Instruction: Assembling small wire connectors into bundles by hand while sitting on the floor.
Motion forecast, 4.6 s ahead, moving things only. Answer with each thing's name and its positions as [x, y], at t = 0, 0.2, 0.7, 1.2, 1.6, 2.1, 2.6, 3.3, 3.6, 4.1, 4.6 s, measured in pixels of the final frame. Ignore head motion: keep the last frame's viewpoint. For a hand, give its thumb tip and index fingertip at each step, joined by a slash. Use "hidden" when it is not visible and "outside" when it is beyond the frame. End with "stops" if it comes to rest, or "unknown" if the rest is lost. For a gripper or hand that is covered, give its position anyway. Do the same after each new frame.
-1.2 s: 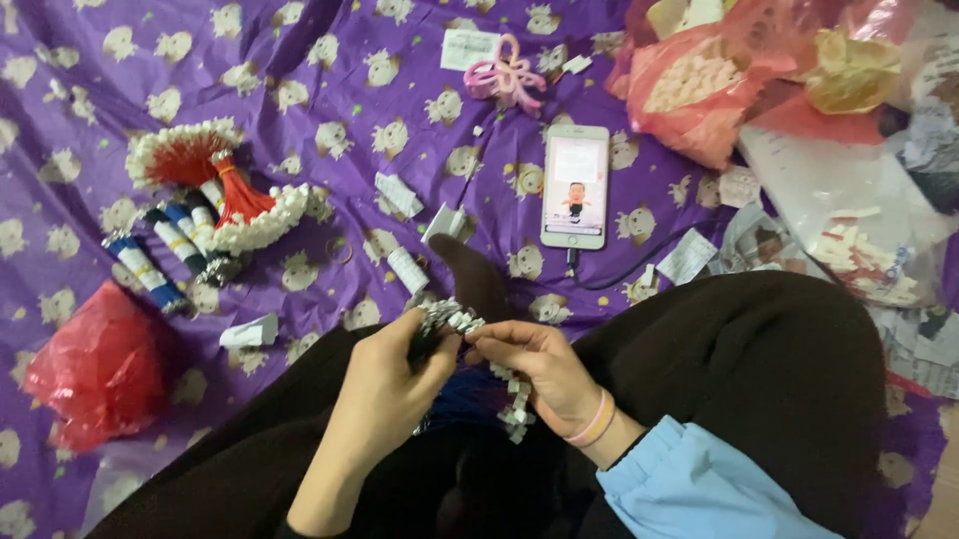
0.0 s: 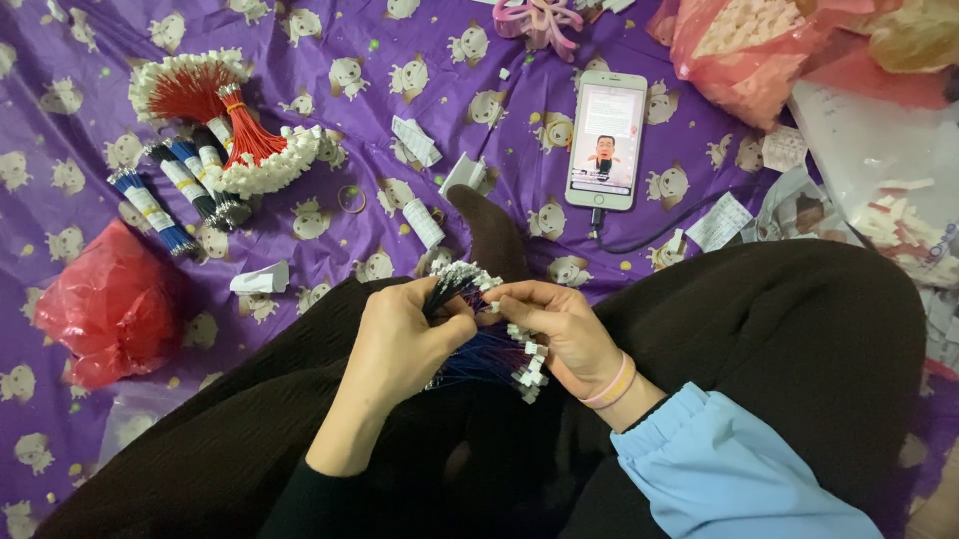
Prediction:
bunch of black wires: [439, 295] [439, 294] [443, 296] [449, 297] [409, 266] [389, 251] [390, 251] [443, 300] [441, 302] [443, 294] [441, 292]
left hand: [467, 327]/[464, 332] [465, 326]/[464, 330] [465, 327]/[469, 330] [476, 313]/[471, 328] [433, 284]/[425, 288] [414, 268]/[422, 286] [401, 253]/[404, 236] [470, 318]/[463, 325] [468, 320]/[461, 324] [467, 310]/[453, 328] [465, 308]/[449, 332]

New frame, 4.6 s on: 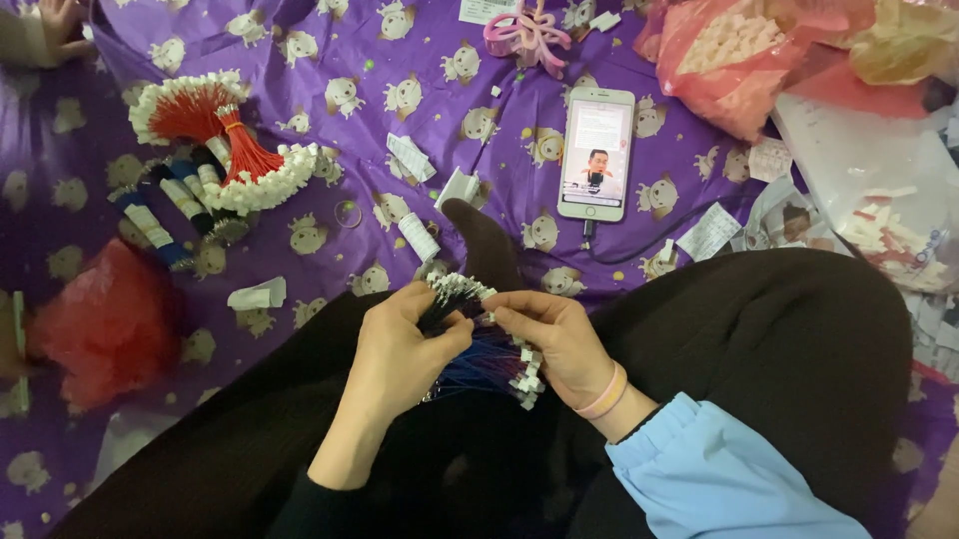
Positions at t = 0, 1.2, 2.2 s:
bunch of black wires: [437, 307] [433, 286] [444, 304]
left hand: [461, 322]/[445, 347] [451, 294]/[431, 310] [471, 318]/[457, 317]

